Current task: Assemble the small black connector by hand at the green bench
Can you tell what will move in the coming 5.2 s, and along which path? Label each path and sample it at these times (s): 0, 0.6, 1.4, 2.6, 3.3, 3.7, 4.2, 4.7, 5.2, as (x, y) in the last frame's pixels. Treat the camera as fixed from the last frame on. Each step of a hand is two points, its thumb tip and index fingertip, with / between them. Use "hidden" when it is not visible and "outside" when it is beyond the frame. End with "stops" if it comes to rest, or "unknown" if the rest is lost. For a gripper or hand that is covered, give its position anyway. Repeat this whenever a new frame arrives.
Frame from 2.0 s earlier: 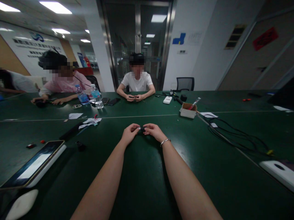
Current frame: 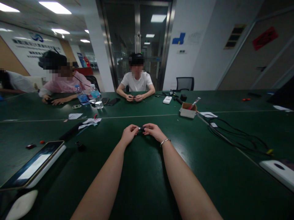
small black connector: (142, 130) (142, 130) (142, 131) (185, 134) (194, 134) (192, 133) (193, 132) stops
small black connector: (80, 147) (80, 147) (80, 147) (81, 146) (133, 130) (135, 130) (135, 130) (135, 129) (136, 127)
left hand: (139, 128)/(139, 128) (139, 127)/(138, 130) (139, 126)/(137, 134) (92, 134)/(88, 136) (136, 131)/(136, 130) (138, 131)/(139, 129) (138, 131)/(139, 129) (139, 131)/(138, 129) (139, 128)/(139, 127)
right hand: (144, 129)/(143, 126) (144, 130)/(143, 127) (143, 133)/(143, 128) (186, 132)/(185, 129) (193, 130)/(194, 128) (190, 130)/(196, 128) unknown

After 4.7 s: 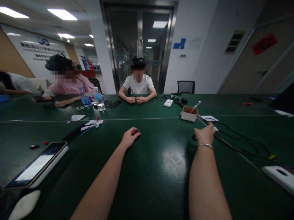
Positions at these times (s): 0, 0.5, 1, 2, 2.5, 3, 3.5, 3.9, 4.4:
left hand: (140, 133)/(139, 131) (140, 131)/(140, 129) (140, 131)/(139, 130) (137, 125)/(138, 135) (138, 126)/(139, 133) (139, 129)/(140, 132) stops
right hand: (194, 128)/(206, 122) (140, 132)/(139, 130) (142, 132)/(142, 129) (144, 133)/(143, 128) (143, 127)/(143, 129) (144, 127)/(144, 131) (144, 127)/(145, 132) (143, 129)/(143, 131) (144, 128)/(144, 129)

